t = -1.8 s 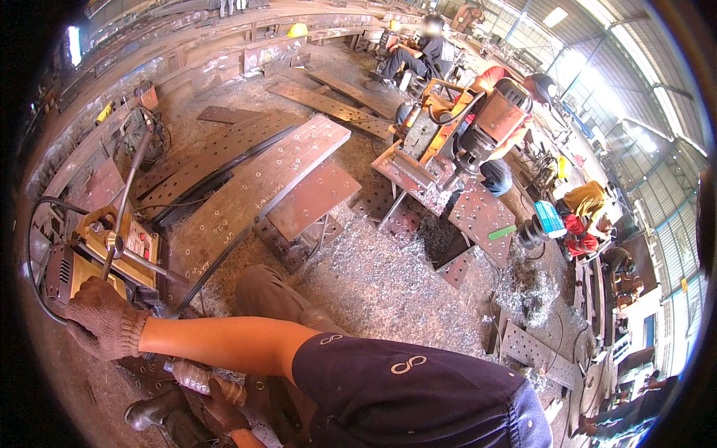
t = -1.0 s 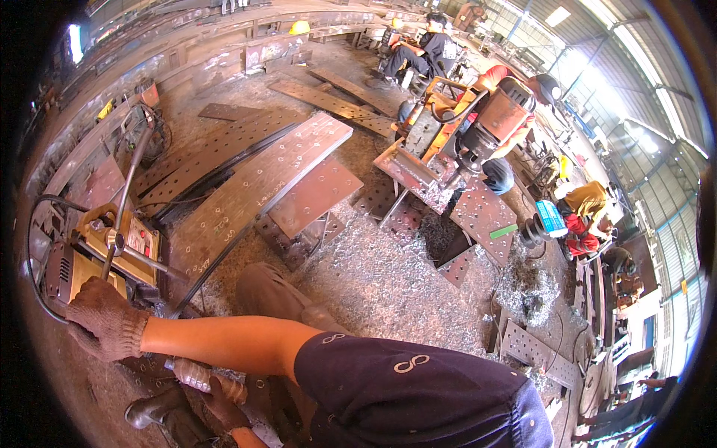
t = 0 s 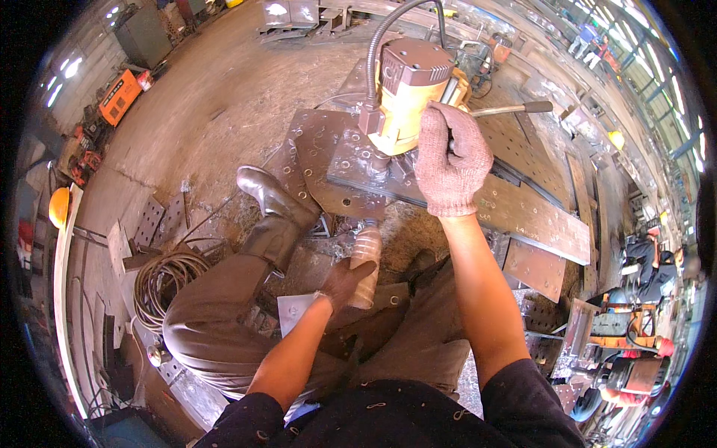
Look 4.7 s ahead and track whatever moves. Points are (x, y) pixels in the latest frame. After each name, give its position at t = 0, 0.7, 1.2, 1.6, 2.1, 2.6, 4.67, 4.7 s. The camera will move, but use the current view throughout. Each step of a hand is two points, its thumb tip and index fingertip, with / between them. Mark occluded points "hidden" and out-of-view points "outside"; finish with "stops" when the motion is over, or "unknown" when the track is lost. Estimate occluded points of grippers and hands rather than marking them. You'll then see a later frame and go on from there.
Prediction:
yellow magnetic drill press: (417, 99) (410, 114) (414, 110) (412, 102) (402, 94) (387, 99) (373, 95) (369, 93)
clear plastic bottle: (364, 263) (369, 266) (337, 318) stops
flat metal strip: hidden hidden hidden hidden (325, 224) (305, 178) (340, 211) (324, 223)
left hand: (371, 264)/(364, 267) (377, 287)/(361, 275) (356, 309)/(330, 297) (342, 279)/(325, 276) (324, 230)/(305, 218) (319, 218)/(296, 198) (357, 239)/(351, 237) (349, 236)/(342, 233)
right hand: (429, 115)/(432, 104) (429, 113)/(431, 105) (418, 112)/(424, 100) (529, 67)/(538, 63) (461, 151)/(465, 141) (440, 161)/(444, 146) (434, 161)/(438, 149) (429, 160)/(432, 146)

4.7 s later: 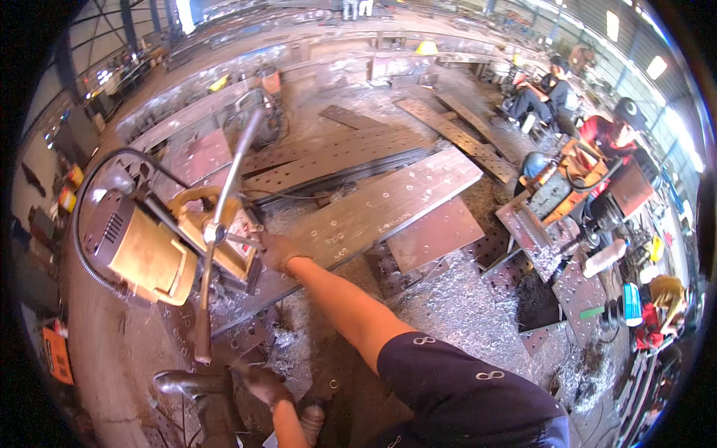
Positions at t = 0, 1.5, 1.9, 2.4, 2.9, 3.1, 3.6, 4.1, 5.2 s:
yellow magnetic drill press: (174, 246) (187, 229) (185, 230) (190, 223) (186, 224) (187, 226) (200, 221) (185, 232) (183, 221)
flat metal strip: (237, 365) (258, 344) (258, 346) (259, 348) (291, 351) (233, 357) (210, 343) stops
left hand: (262, 360)/(257, 360) (274, 355)/(281, 359) (245, 352)/(244, 354) (267, 357)/(276, 363) (314, 389)/(310, 388) (262, 374)/(264, 379) (219, 360)/(215, 360) (119, 201)/(102, 195) (113, 240)/(114, 246)
right hand: (259, 252)/(255, 236) (269, 239)/(265, 225) (266, 238)/(262, 225) (271, 236)/(268, 226) (269, 236)/(267, 226) (270, 238)/(268, 229) (286, 183)/(288, 178) (283, 265)/(276, 246) (267, 286)/(267, 262)

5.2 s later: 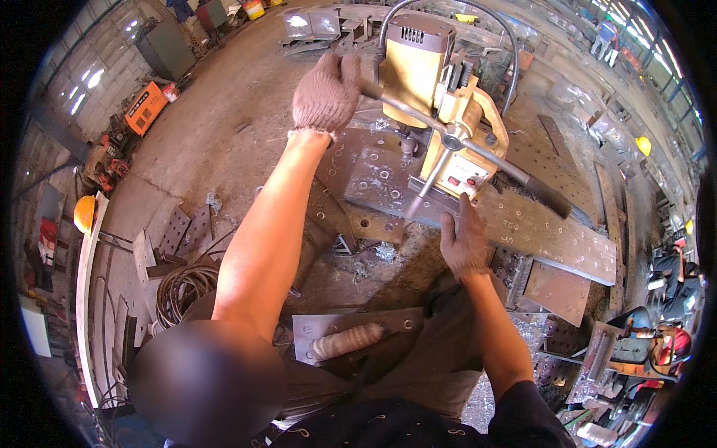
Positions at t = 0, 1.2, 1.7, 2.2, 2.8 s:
yellow magnetic drill press: (439, 106) (440, 120) stops
left hand: (360, 59)/(343, 65) (417, 190)/(407, 192) (448, 215)/(439, 218) (453, 200)/(443, 204) (468, 187)/(448, 192)
right hand: (448, 214)/(461, 196) (502, 203)/(508, 186) stops

